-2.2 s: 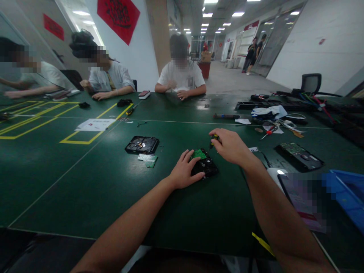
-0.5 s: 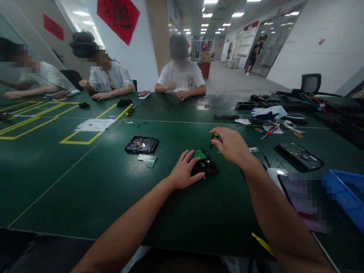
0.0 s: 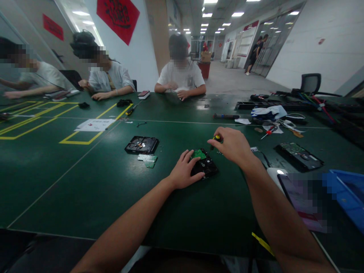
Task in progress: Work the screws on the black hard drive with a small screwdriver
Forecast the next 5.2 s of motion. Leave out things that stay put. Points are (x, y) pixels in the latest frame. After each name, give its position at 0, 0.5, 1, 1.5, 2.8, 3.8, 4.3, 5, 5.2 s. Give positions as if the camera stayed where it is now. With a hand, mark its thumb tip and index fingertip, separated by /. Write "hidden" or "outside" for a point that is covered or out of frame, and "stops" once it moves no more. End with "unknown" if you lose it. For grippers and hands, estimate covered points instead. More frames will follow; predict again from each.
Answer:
left hand: (203, 175)/(201, 158) (203, 174)/(200, 158) (203, 174)/(200, 157) (190, 159)/(190, 152) (198, 165)/(198, 156) (204, 177)/(204, 160) stops
right hand: (210, 139)/(215, 138) (210, 138)/(206, 136) (212, 138)/(212, 137) (215, 136)/(213, 137) (213, 138)/(212, 139) (211, 138)/(214, 138) (213, 138)/(207, 136) stops

